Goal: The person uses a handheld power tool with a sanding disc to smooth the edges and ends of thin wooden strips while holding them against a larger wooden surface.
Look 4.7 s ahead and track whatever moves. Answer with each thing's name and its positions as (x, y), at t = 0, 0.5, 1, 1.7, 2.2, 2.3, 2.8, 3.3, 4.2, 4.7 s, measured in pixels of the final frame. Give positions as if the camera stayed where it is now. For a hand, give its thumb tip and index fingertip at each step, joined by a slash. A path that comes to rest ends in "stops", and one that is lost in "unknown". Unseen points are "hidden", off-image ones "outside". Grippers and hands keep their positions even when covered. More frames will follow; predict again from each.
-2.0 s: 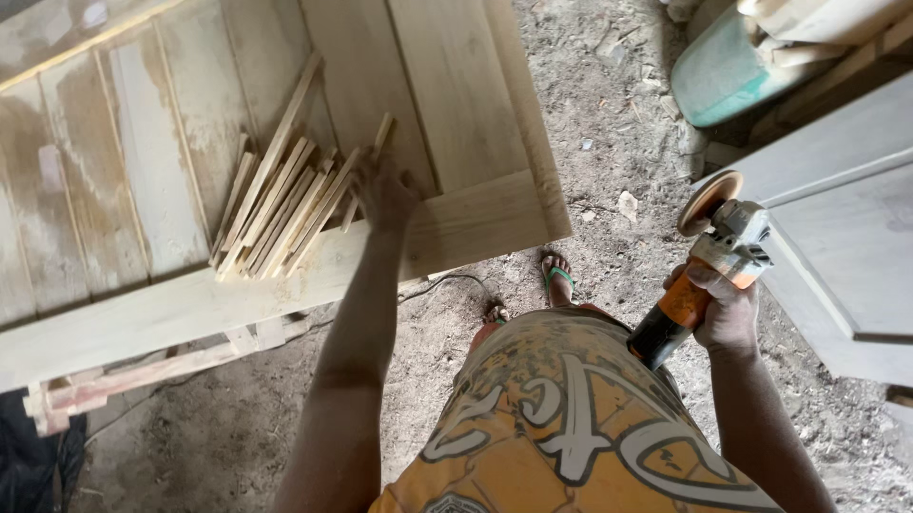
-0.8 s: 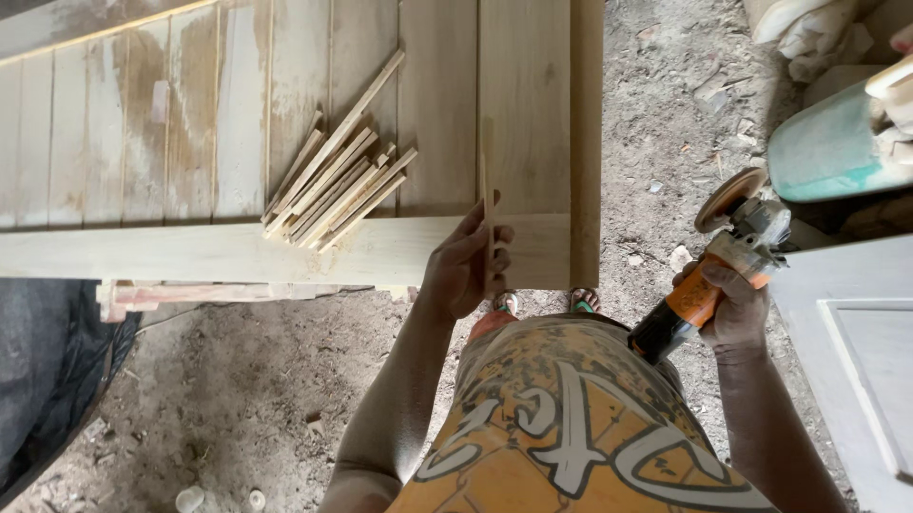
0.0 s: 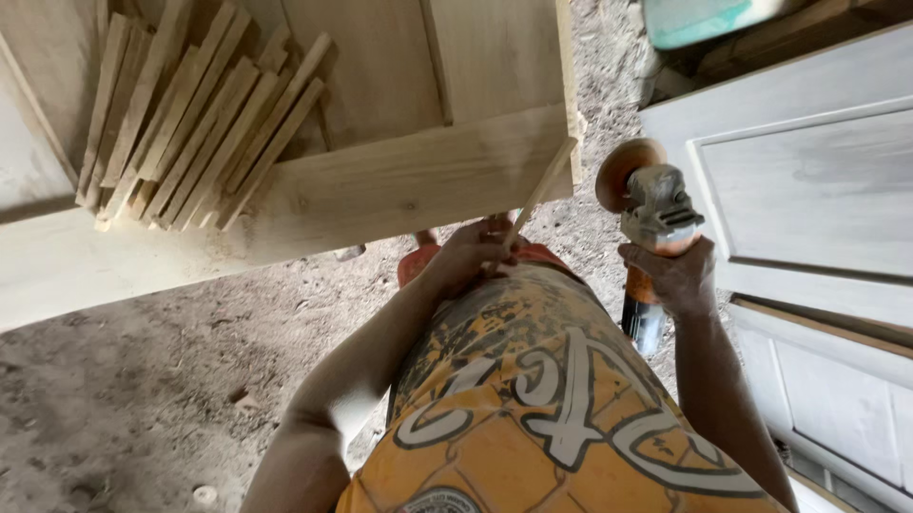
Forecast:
orange angle grinder with sanding disc: (655, 245) (649, 224) (641, 218) (612, 230) (660, 210) (646, 212) (638, 206) (615, 212) (636, 208) (606, 205)
short thin wooden strip: (536, 197) (518, 167) (516, 211) (514, 207) (518, 200) (518, 199) (513, 198) (510, 202) (506, 201) (503, 198)
left hand: (502, 247)/(508, 227) (483, 229)/(491, 242) (469, 242)/(471, 233) (469, 244)/(468, 228) (468, 246)/(466, 232) (467, 243)/(465, 229) (465, 247)/(466, 232) (465, 246)/(466, 232) (456, 244)/(464, 255) (458, 243)/(456, 252)
right hand: (623, 244)/(639, 228) (614, 239)/(633, 224) (609, 228)/(630, 216) (584, 243)/(600, 226) (629, 215)/(647, 204) (615, 228)/(632, 214) (608, 220)/(626, 209) (586, 233)/(602, 215) (603, 230)/(622, 212) (580, 225)/(595, 206)

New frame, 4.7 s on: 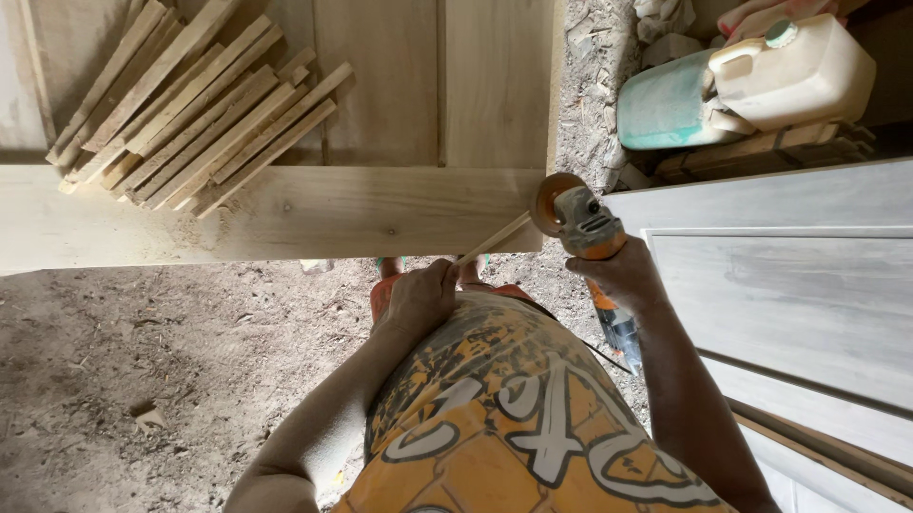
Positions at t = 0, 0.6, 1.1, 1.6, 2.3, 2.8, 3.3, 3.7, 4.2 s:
orange angle grinder with sanding disc: (593, 254) (585, 249) (625, 239) (580, 241) (584, 231) (606, 210) (578, 219) (598, 218) (633, 211)
short thin wooden strip: (502, 234) (497, 233) (498, 228) (493, 226) (486, 219) stops
left hand: (454, 268)/(449, 277) (450, 265)/(446, 271) (449, 264)/(447, 273) (449, 260)/(444, 275) (440, 252)/(442, 272) (440, 247)/(440, 276) (441, 247)/(443, 278) (444, 251)/(444, 266) (446, 256)/(443, 271)
right hand: (570, 267)/(582, 254) (560, 267)/(572, 249) (594, 247)/(607, 235) (556, 258)/(570, 242) (559, 252)/(574, 237) (575, 225)/(589, 200) (553, 240)/(564, 221) (571, 238)/(585, 223) (604, 216)/(618, 206)

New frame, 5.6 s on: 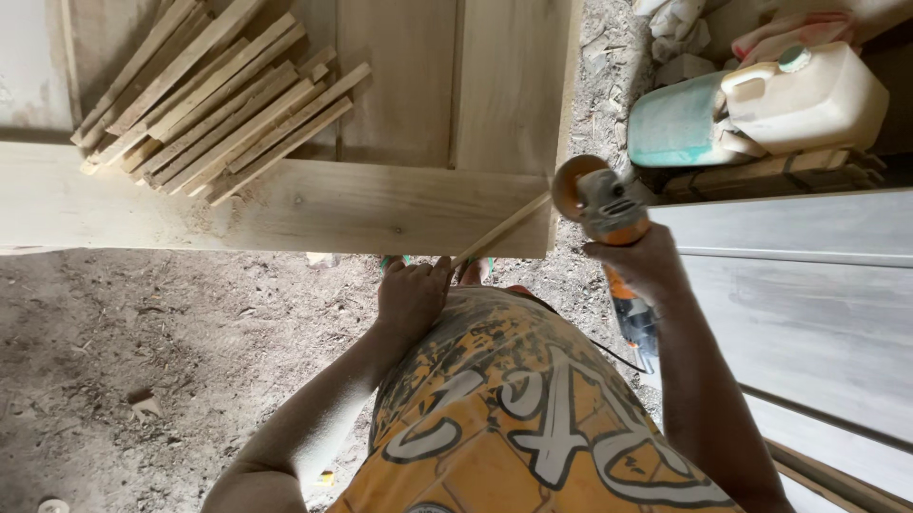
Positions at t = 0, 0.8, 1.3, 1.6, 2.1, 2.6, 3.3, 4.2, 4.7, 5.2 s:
orange angle grinder with sanding disc: (616, 239) (655, 251) (644, 278) (638, 242) (642, 247) (680, 274) (675, 377) (614, 332) (597, 322) (677, 286)
short thin wooden strip: (498, 231) (479, 224) (473, 184) (469, 160) (294, 57) outside outside hidden hidden hidden
long thin wooden strip: (190, 60) (190, 60) (190, 60) (190, 60) (190, 60) outside (633, 240) (596, 268) (587, 270) (587, 278)
left hand: (448, 273)/(444, 262) (454, 271)/(431, 276) (515, 230)/(526, 193) (468, 200)/(492, 172) (316, 166)/(320, 153) (276, 28)/(266, 12) (528, 269)/(525, 263) (495, 309)/(482, 315) (490, 312)/(480, 314) (489, 316)/(477, 317)
right hand: (585, 254)/(601, 240) (639, 246)/(645, 229) (650, 264)/(653, 254) (639, 238)/(640, 226) (647, 242)/(640, 229) (686, 274)/(680, 262) (673, 377)/(678, 362) (591, 351)/(601, 334) (576, 341)/(583, 317) (653, 294)/(662, 280)

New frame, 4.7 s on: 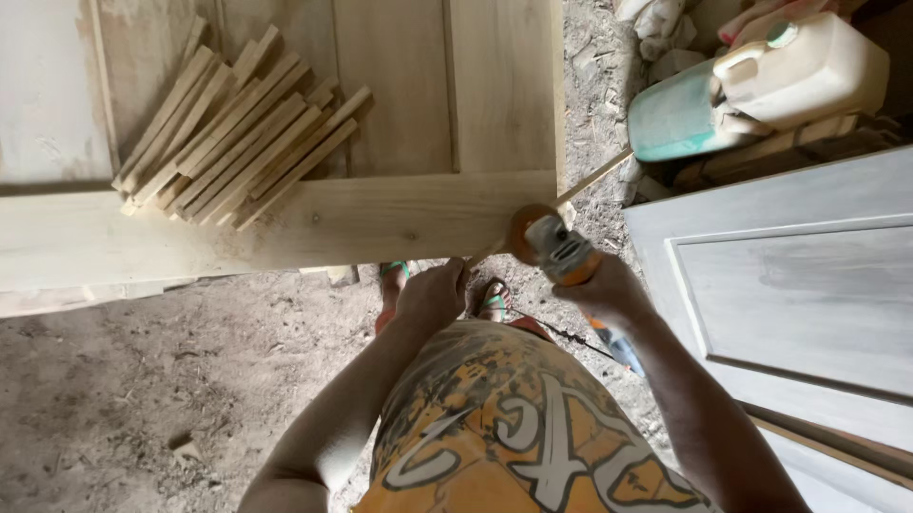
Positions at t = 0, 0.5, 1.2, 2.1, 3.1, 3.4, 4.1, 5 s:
orange angle grinder with sanding disc: (573, 271) (658, 233) (617, 258) (663, 229) (543, 277) (574, 271) (722, 204) (604, 254)
long thin wooden strip: (549, 208) (549, 215) (542, 212) (539, 215) (537, 213) (541, 216) (534, 213) (530, 218)
left hand: (466, 271)/(458, 276) (466, 274)/(455, 279) (459, 274)/(453, 281) (450, 274)/(448, 270) (453, 277)/(449, 278) (453, 276)/(451, 274) (450, 274)/(446, 276) (445, 269)/(441, 275)
right hand: (553, 291)/(560, 268) (633, 244)/(643, 231) (589, 276)/(602, 258) (638, 238)/(648, 221) (527, 306)/(533, 280) (553, 298)/(560, 276) (697, 205)/(712, 197) (581, 275)/(593, 257)

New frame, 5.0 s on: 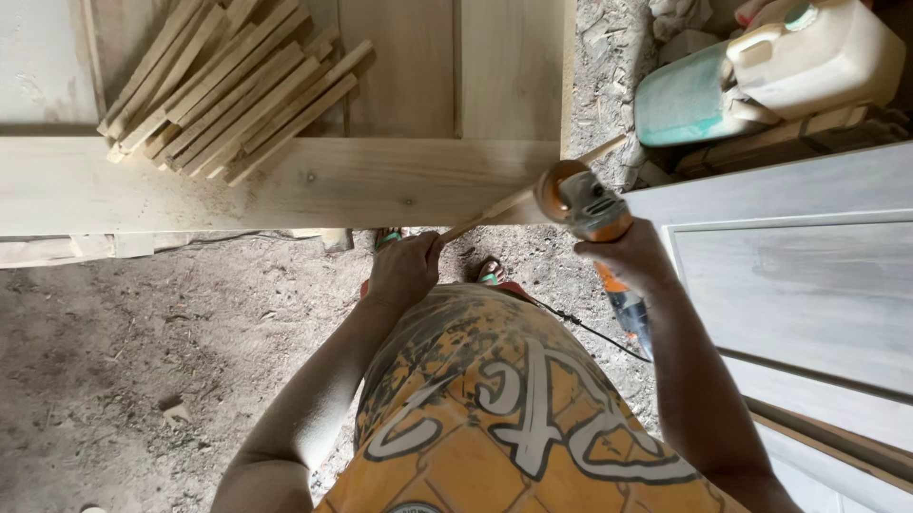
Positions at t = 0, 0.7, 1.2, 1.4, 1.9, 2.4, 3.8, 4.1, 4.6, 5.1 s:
orange angle grinder with sanding disc: (601, 235) (664, 221) (537, 253) (548, 250) (646, 211) (704, 202) (641, 195) (721, 159) (642, 244) (626, 279)
long thin wooden strip: (528, 192) (532, 186) (543, 186) (545, 187) (536, 192) (535, 183) (539, 174) (542, 175) (540, 181) (545, 174)
left hand: (440, 242)/(435, 249) (449, 246)/(439, 247) (459, 251)/(454, 249) (458, 250)/(453, 251) (452, 246)/(446, 248) (454, 252)/(452, 248) (456, 244)/(450, 241) (458, 245)/(452, 246) (448, 243)/(443, 234) (461, 243)/(446, 241)
right hand: (576, 255)/(589, 239) (631, 226)/(647, 213) (520, 281)/(531, 256) (525, 276)/(533, 253) (617, 221)/(630, 203) (673, 203)/(689, 195) (613, 202)/(624, 179) (687, 157)/(708, 140) (628, 242)/(638, 224) (599, 279)/(618, 261)

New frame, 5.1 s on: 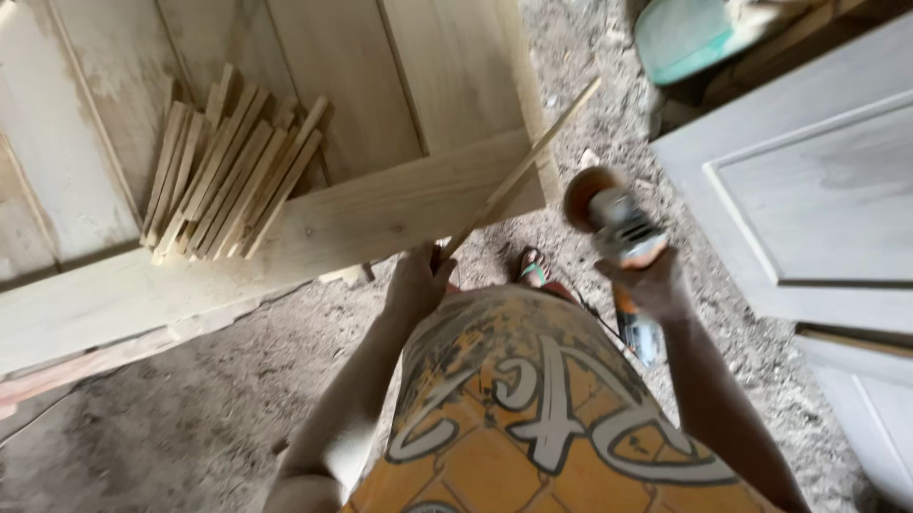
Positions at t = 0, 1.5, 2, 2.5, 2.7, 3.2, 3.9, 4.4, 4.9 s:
orange angle grinder with sanding disc: (631, 256) (511, 249) (663, 149) (592, 223) (522, 259) (589, 201) (588, 219) (537, 235) (682, 132)
long thin wooden strip: (518, 172) (516, 176) (513, 190) (503, 178) (507, 180) (508, 185) (506, 185) (497, 183) (495, 182)
left hand: (452, 262)/(439, 263) (441, 274)/(438, 263) (440, 268)/(436, 265) (438, 266)/(435, 270) (438, 267)/(434, 267) (437, 266)/(436, 268) (432, 268)/(427, 269) (422, 272)/(418, 266) (416, 268)/(412, 263)
right hand: (600, 264)/(619, 239) (492, 281)/(504, 255) (633, 164)/(649, 148) (567, 249)/(581, 226) (506, 290)/(515, 266) (562, 223)/(570, 192) (560, 245)/(570, 222) (512, 264)/(526, 243) (649, 137)/(670, 124)

